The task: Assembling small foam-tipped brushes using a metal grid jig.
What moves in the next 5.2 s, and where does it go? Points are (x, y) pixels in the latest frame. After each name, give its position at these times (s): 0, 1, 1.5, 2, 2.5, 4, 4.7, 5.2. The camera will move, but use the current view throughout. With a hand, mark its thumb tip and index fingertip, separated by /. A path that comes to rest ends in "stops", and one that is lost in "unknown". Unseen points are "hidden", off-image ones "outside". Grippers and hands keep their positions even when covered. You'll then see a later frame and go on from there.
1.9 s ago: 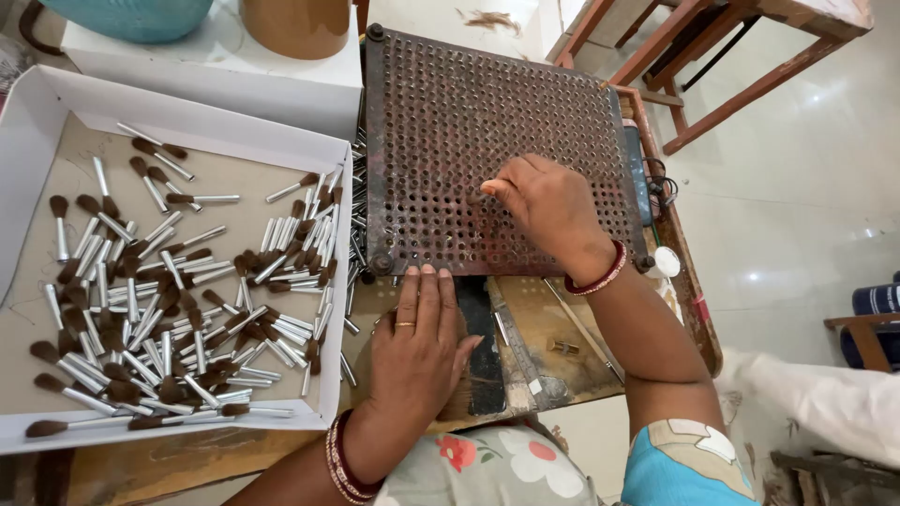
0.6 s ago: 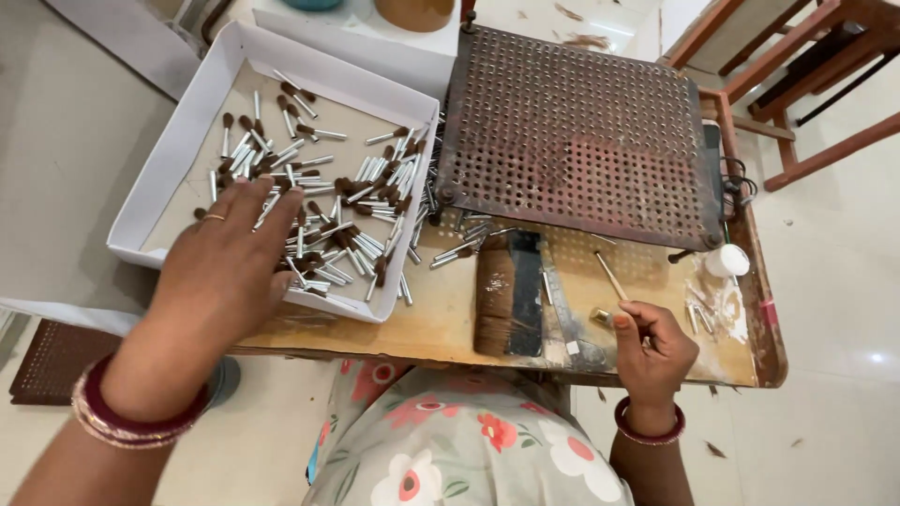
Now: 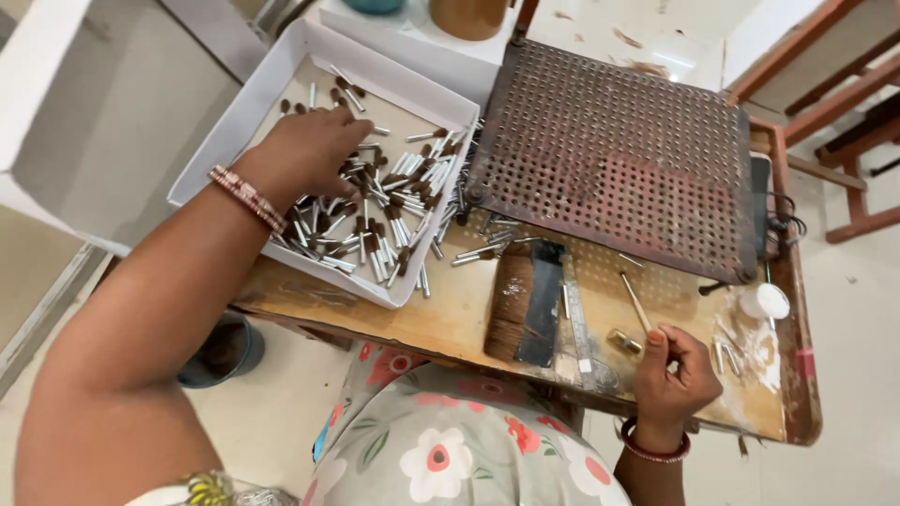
bunch of small brushes: hidden (341, 209) (360, 188) (364, 129) (400, 104) (448, 111) (440, 105) (465, 129)
left hand: (345, 192)/(358, 131) (326, 241)/(334, 192) (354, 212)/(345, 183) (365, 170)/(357, 138) (417, 135)/(406, 130) (478, 130)/(473, 120) (469, 123)/(463, 110) (490, 147)/(483, 133)
right hand: (656, 330)/(667, 328) (634, 332)/(647, 326) (640, 327)/(651, 325) (634, 342)/(644, 335) (590, 234)/(596, 213) (534, 166)/(535, 155) (493, 156)/(516, 156) (485, 199)/(495, 183)

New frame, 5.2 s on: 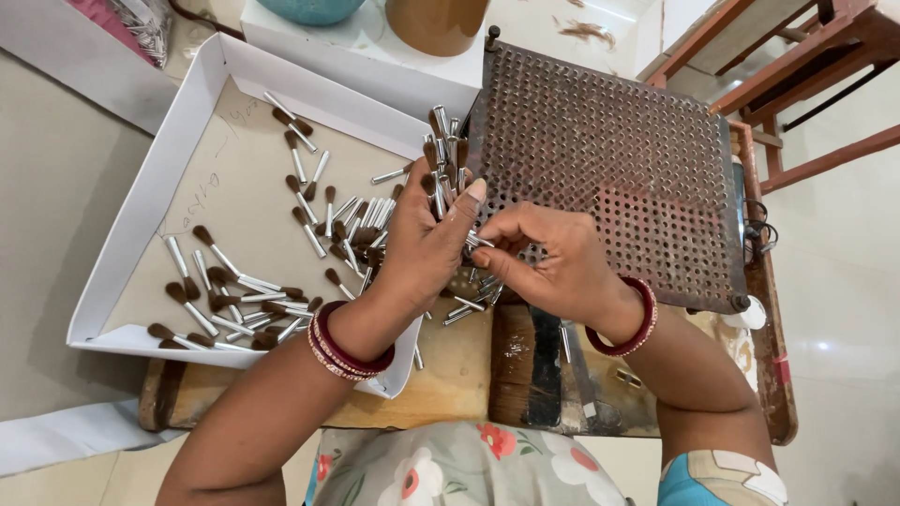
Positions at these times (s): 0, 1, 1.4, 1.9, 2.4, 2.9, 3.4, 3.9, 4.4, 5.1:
bunch of small brushes: (444, 162) (424, 148) (418, 147) (424, 144) (428, 144) (438, 150) stops
small silver brush with brown tip: (477, 240) (491, 211) hidden hidden hidden hidden hidden hidden hidden hidden
small silver brush with brown tip: hidden hidden hidden (461, 285) (499, 213) hidden hidden hidden hidden hidden
small silver brush with brown tip: hidden hidden hidden (563, 243) (557, 241) (551, 239) (546, 237) (502, 226) hidden hidden
left hand: (480, 188)/(465, 164) (458, 167)/(449, 154) (454, 165)/(441, 147) (462, 163)/(449, 145) (463, 165)/(451, 152) (471, 171)/(460, 155) (479, 176)/(465, 159) stops
right hand: (480, 256)/(489, 236) (504, 203)/(519, 196) (470, 231)/(495, 223) (458, 295)/(459, 269) (523, 208)/(523, 199) (493, 211)/(523, 202) (559, 240)/(557, 224) (529, 224)/(525, 209) (493, 226)/(516, 221) (506, 311)/(493, 289)

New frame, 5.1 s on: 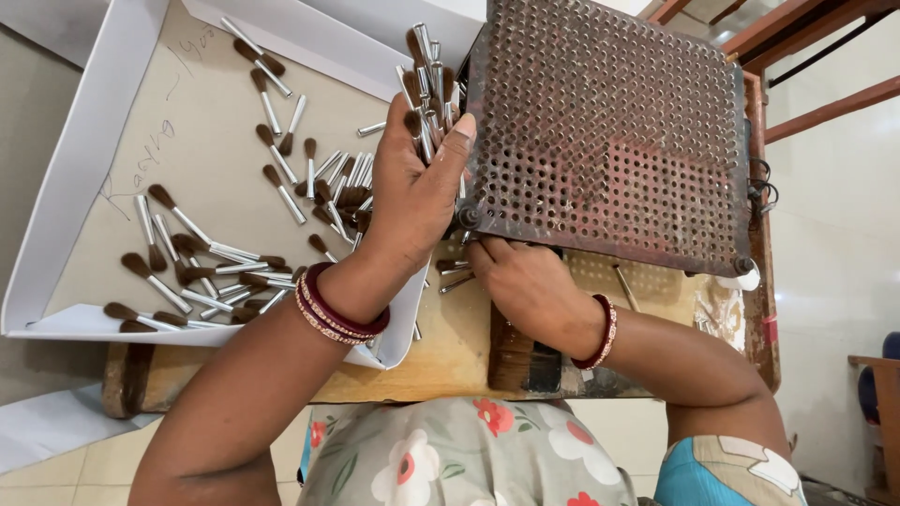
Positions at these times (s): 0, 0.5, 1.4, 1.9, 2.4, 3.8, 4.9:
bunch of small brushes: (429, 93) (430, 94) (431, 97) (427, 94) (431, 94) (431, 110) (436, 112)
left hand: (469, 123)/(453, 110) (471, 125)/(452, 107) (472, 129)/(456, 112) (466, 126)/(453, 109) (472, 129)/(455, 110) (472, 132)/(466, 132) (479, 139)/(467, 136)
right hand: (497, 276)/(483, 253) (536, 205)/(540, 194) (470, 313)/(451, 294) (524, 223)/(518, 208) (539, 199)/(543, 187) (536, 189)/(556, 176) (488, 173)/(518, 170)

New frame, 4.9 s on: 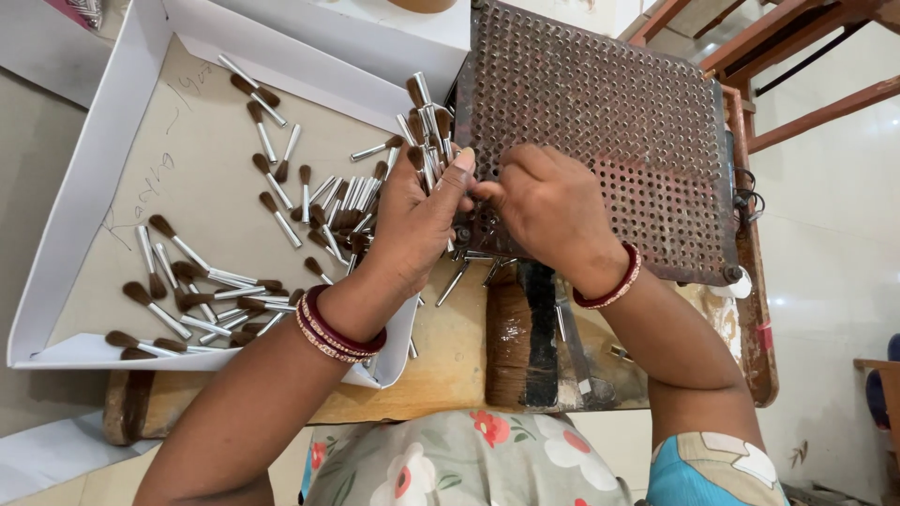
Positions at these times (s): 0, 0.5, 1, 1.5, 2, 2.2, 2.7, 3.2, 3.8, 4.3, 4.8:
bunch of small brushes: (427, 132) (470, 151) (477, 159) (443, 133) (437, 129) (437, 128) (438, 128) (437, 127) (441, 129) (474, 156) (475, 161)
small silver brush with brown tip: hidden (480, 180) (572, 158) (506, 169) (512, 160) hidden hidden hidden hidden hidden hidden
small silver brush with brown tip: hidden hidden hidden hidden hidden hidden (485, 158) (508, 146) (497, 173) hidden hidden
small silver brush with brown tip: hidden hidden hidden hidden hidden hidden hidden hidden hidden (498, 160) (538, 159)
left hand: (469, 156)/(459, 154) (489, 200)/(480, 153) (503, 191)/(493, 151) (478, 162)/(467, 130) (472, 156)/(460, 129) (474, 156)/(461, 126) (476, 155)/(463, 126) (472, 156)/(457, 125) (475, 158)/(460, 124) (502, 186)/(495, 154) (502, 193)/(497, 165)
right hand: (479, 188)/(508, 184) (490, 179)/(499, 182) (576, 152)/(577, 158) (527, 169)/(529, 161) (523, 153)/(534, 147) (504, 156)/(541, 154) (484, 165)/(489, 141) (518, 142)/(515, 132) (502, 162)/(522, 160) (505, 162)/(496, 152) (561, 154)/(562, 147)

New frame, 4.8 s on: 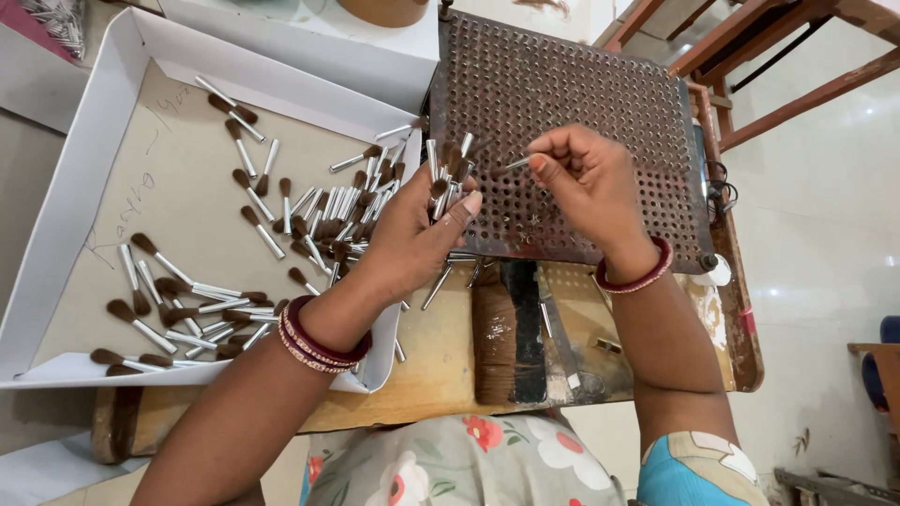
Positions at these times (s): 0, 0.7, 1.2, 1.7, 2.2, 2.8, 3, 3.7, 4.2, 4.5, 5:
bunch of small brushes: (449, 171) (411, 153) (411, 153) (415, 156) (439, 171) (434, 172) (431, 171) (458, 194) (427, 169) (428, 169) (452, 185)
small silver brush with brown tip: hidden (487, 153) (509, 141) (481, 186) hidden hidden hidden hidden hidden hidden hidden
small silver brush with brown tip: hidden hidden hidden hidden hidden hidden hidden (479, 184) (500, 188) (483, 198) hidden
left hand: (476, 200)/(471, 174) (450, 172)/(441, 156) (449, 172)/(440, 160) (450, 175)/(442, 158) (468, 193)/(465, 176) (466, 192)/(462, 166) (464, 189)/(459, 165) (484, 214)/(487, 190) (459, 185)/(456, 168) (462, 185)/(458, 169) (478, 201)/(473, 174)
right hand: (532, 159)/(533, 153) (479, 169)/(512, 166) (523, 152)/(534, 149) (497, 177)/(507, 173) (501, 132)/(491, 107) (527, 172)/(528, 163) (518, 177)/(521, 167) (482, 193)/(482, 180) (514, 191)/(515, 183) (496, 189)/(508, 186) (483, 181)/(484, 177)

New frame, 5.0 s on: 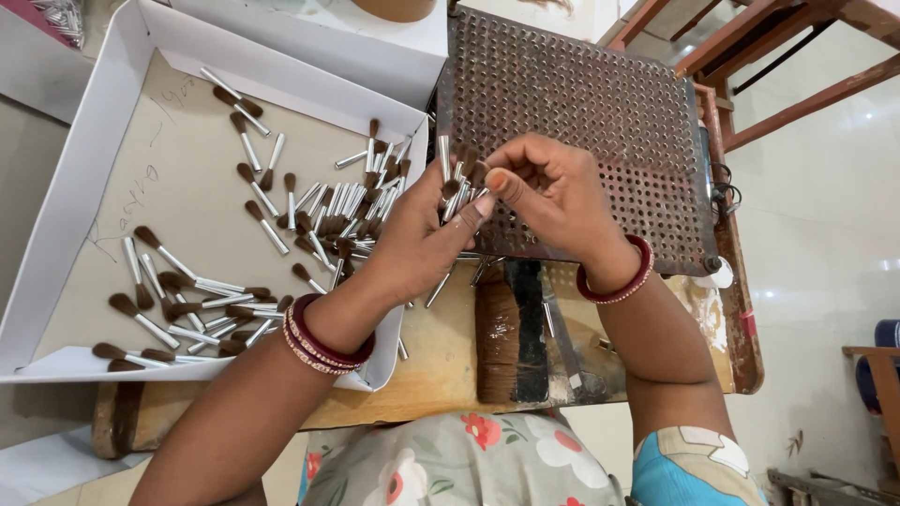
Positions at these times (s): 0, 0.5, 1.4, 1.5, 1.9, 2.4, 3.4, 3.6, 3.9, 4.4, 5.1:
bunch of small brushes: (460, 183) (428, 169) (340, 144) (345, 142) (353, 141) (410, 156) (424, 155) (419, 158) (422, 157) (421, 157) (478, 210)
small silver brush with brown tip: hidden hidden (498, 167) (507, 181) (501, 196) hidden hidden hidden hidden hidden hidden
left hand: (487, 199)/(481, 171) (452, 166)/(461, 167) (363, 125)/(327, 106) (370, 126)/(345, 106) (386, 129)/(385, 120) (448, 169)/(447, 152) (457, 169)/(447, 144) (455, 171)/(447, 147) (456, 171)/(447, 145) (456, 173)/(449, 146) (481, 229)/(488, 197)
right hand: (492, 178)/(493, 174) (446, 208)/(471, 188) (519, 165)/(519, 163) (523, 181)/(526, 173) (515, 189)/(526, 182) (456, 194)/(463, 159) (523, 223)/(529, 214) (528, 216)/(538, 209) (516, 195)/(522, 184) (494, 196)/(518, 186) (473, 182)/(465, 154)

